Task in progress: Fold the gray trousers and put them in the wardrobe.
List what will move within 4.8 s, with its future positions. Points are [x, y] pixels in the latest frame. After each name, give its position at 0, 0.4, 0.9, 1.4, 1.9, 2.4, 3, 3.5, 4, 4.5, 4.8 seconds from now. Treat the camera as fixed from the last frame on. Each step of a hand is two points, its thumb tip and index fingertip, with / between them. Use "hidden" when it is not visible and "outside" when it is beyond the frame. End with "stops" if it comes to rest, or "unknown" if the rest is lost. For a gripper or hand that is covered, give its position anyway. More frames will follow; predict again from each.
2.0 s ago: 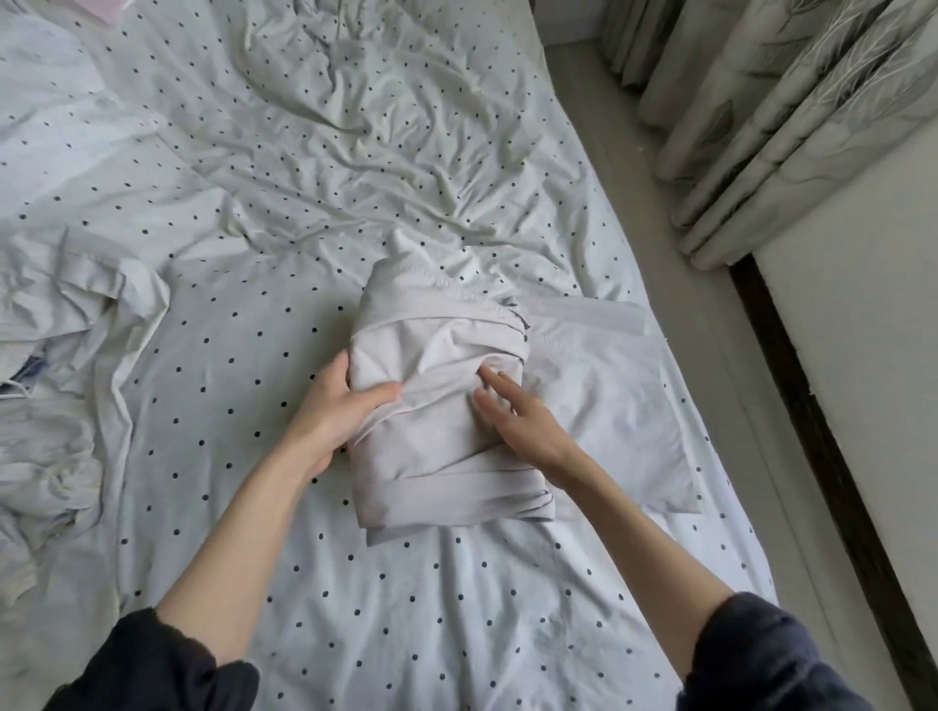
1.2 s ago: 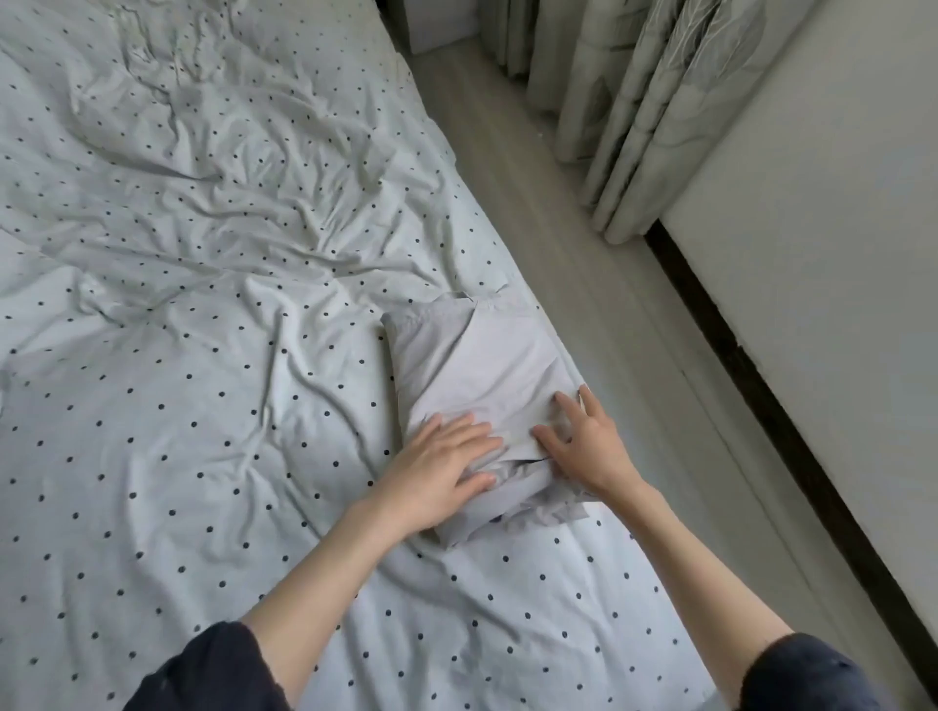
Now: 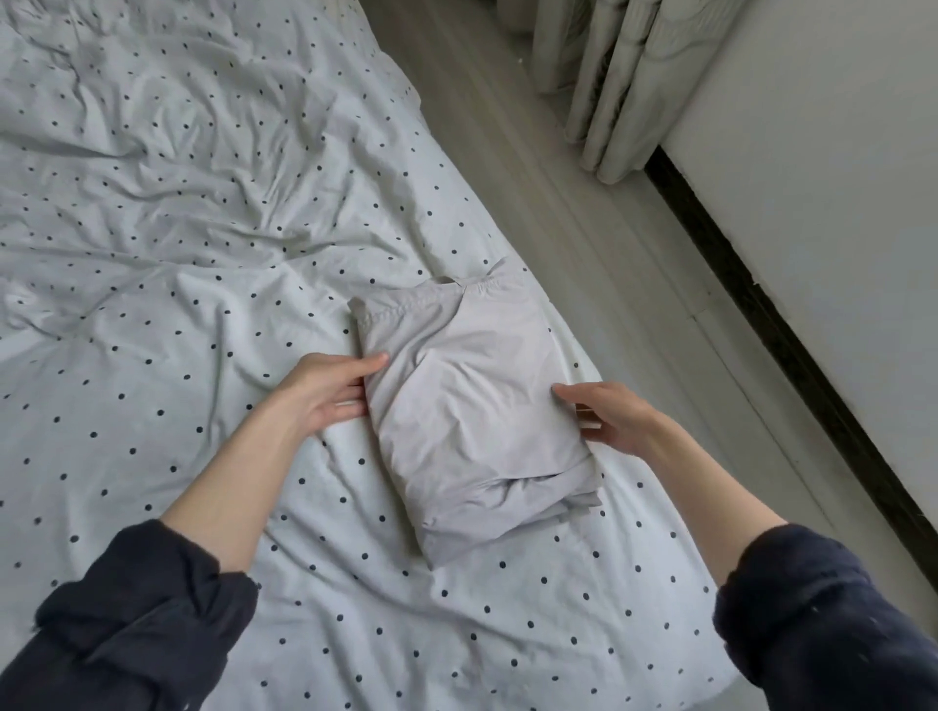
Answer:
light gray trousers: [476, 410] [474, 412] [468, 417] [571, 423] hidden hidden hidden hidden hidden hidden hidden
left hand: [393, 360]/[388, 366] [391, 373]/[388, 369] [378, 375]/[377, 367] [436, 342]/[437, 329] unknown
right hand: [548, 392]/[552, 401] [553, 378]/[545, 390] [546, 381]/[540, 388] [734, 421]/[793, 462] unknown

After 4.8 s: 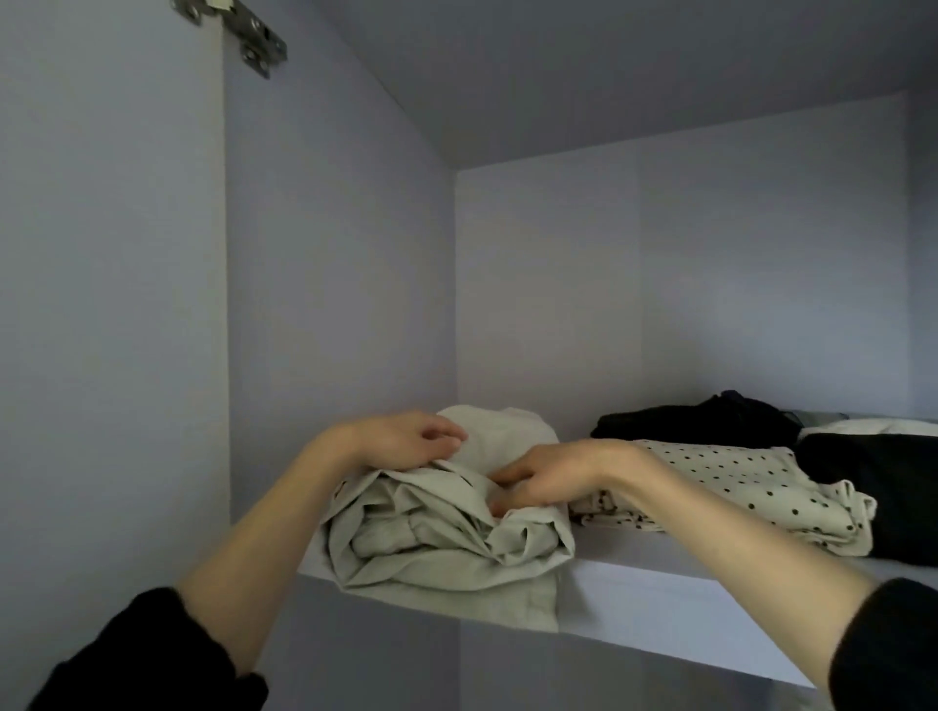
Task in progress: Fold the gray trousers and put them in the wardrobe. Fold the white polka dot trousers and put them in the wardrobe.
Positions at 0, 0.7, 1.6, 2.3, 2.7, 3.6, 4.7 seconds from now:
light gray trousers: [451, 513] [470, 447] [518, 421] hidden hidden hidden hidden
left hand: [459, 441]/[467, 435] [461, 462]/[463, 426] [480, 416]/[476, 385] unknown
right hand: [478, 511]/[473, 496] [584, 432]/[594, 431] [564, 415]/[554, 400] unknown

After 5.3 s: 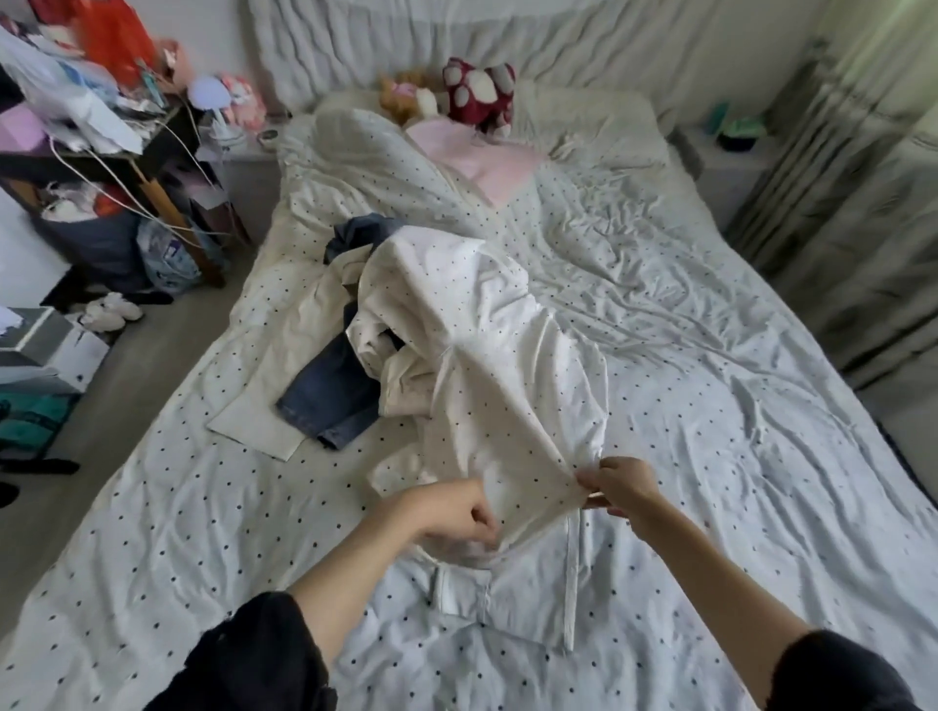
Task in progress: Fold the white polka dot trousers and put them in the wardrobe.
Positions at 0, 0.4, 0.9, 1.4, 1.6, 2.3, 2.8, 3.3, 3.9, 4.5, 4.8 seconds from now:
white polka dot trousers: [491, 381] [490, 409] [485, 455] [490, 453] [503, 474] [512, 467] [577, 487] [798, 501] [744, 479] [744, 479] [721, 490]
left hand: [494, 534]/[497, 537] [522, 546]/[545, 539] [525, 528]/[536, 502] [537, 456]/[568, 418] [614, 447]/[695, 434] [612, 512]/[629, 490] [687, 436]/[680, 424] [918, 403]/[914, 394] [847, 477]/[852, 463] [604, 569]/[614, 509] [523, 556]/[535, 514]
right hand: [586, 484]/[583, 486] [569, 598]/[570, 607] [612, 484]/[611, 507] [636, 473]/[632, 468] [689, 510]/[688, 518] [693, 645]/[706, 659] [839, 583]/[838, 588] outside outside [714, 620]/[711, 561] [681, 590]/[679, 569]

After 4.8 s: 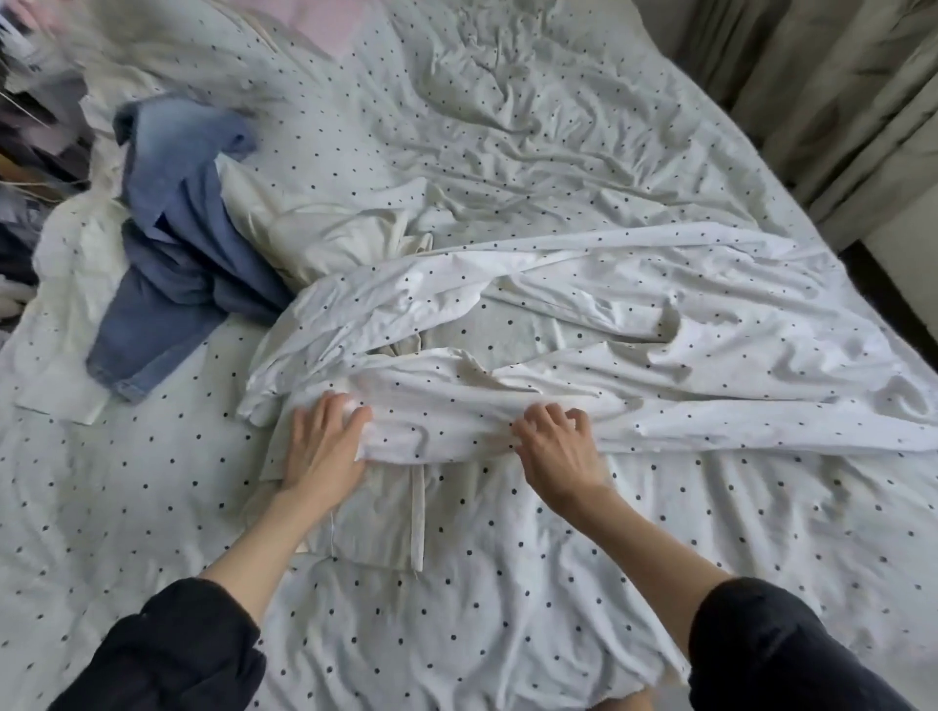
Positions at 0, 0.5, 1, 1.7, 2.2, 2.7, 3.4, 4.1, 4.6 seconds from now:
white polka dot trousers: [601, 352] [588, 387] [562, 393] [535, 412] [482, 410] [505, 395] [484, 387] [464, 384] [486, 387]
left hand: [356, 476]/[365, 426] [300, 529]/[312, 489] [178, 532]/[202, 505] [252, 589]/[252, 513] [177, 460]/[186, 448] [246, 379]/[242, 368] [214, 326]/[229, 345] [140, 333]/[151, 338] [187, 321]/[188, 312]
right hand: [539, 477]/[531, 456] [532, 530]/[528, 511] [452, 509]/[424, 482] [428, 571]/[394, 498] [316, 404]/[338, 403] [346, 332]/[337, 312] [305, 397]/[321, 370] [240, 379]/[252, 371] [376, 270]/[367, 234]

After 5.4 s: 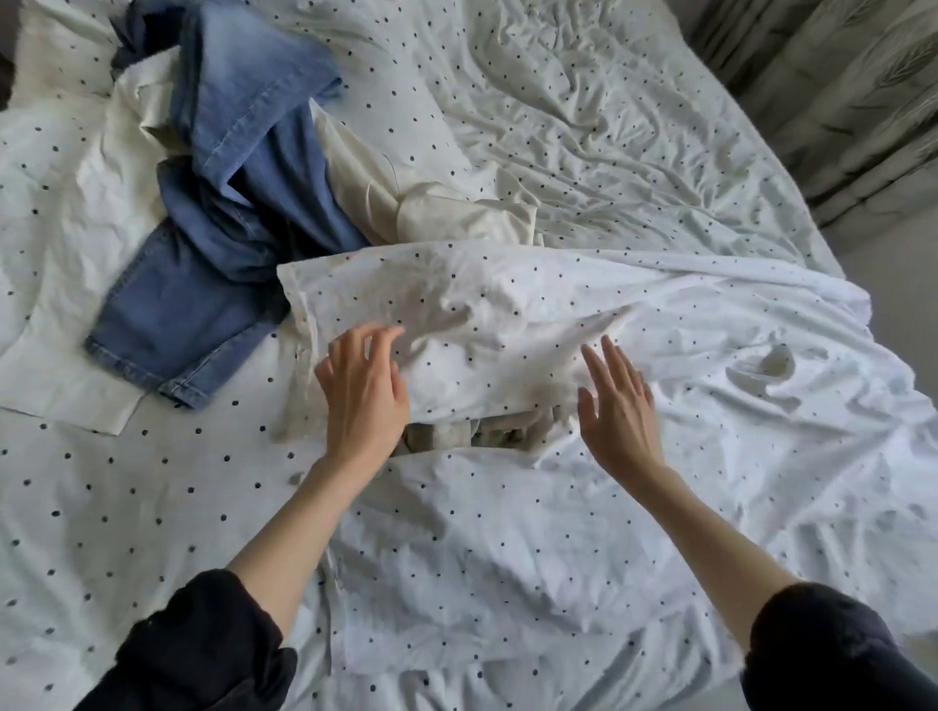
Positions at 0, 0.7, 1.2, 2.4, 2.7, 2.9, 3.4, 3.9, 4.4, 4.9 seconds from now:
white polka dot trousers: [608, 440] [608, 440] [657, 407] [697, 332] [675, 330] [674, 335] [713, 329] [663, 341] [614, 332] [593, 340]
left hand: [387, 371]/[398, 333] [631, 637]/[619, 586] [576, 636]/[589, 587] [510, 262]/[509, 246] [489, 265]/[483, 257] [499, 273]/[483, 259] [527, 392]/[508, 379] [469, 423]/[460, 415] [296, 219]/[299, 220] [329, 310]/[280, 299]
right hand: [584, 390]/[586, 347] [835, 560]/[819, 508] [849, 511]/[840, 462] [852, 272]/[847, 278] [794, 268]/[800, 267] [781, 277]/[788, 262] [617, 346]/[594, 319] [533, 367]/[511, 338] [464, 312]/[447, 266] [422, 340]/[416, 305]

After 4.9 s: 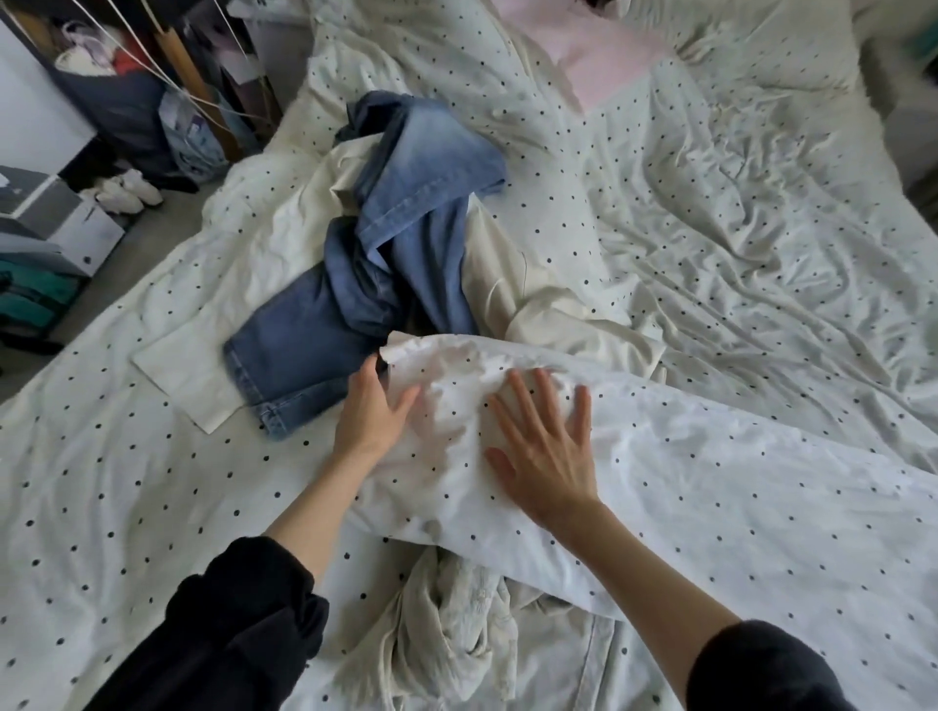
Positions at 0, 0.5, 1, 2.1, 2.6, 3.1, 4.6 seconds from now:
white polka dot trousers: [696, 513] [684, 502] [813, 544] [799, 547] [798, 546] [802, 552] [908, 587]
left hand: [418, 384]/[380, 358] [381, 410]/[369, 420] [599, 442]/[604, 434] [535, 364]/[547, 362] [524, 416]/[532, 389] [546, 329]/[556, 332] [711, 458]/[703, 424]
right hand: [495, 447]/[503, 405] [439, 453]/[460, 404] [716, 460]/[680, 450] [674, 390]/[689, 422] [666, 454]/[689, 449] [575, 590]/[547, 543] [830, 480]/[745, 475]

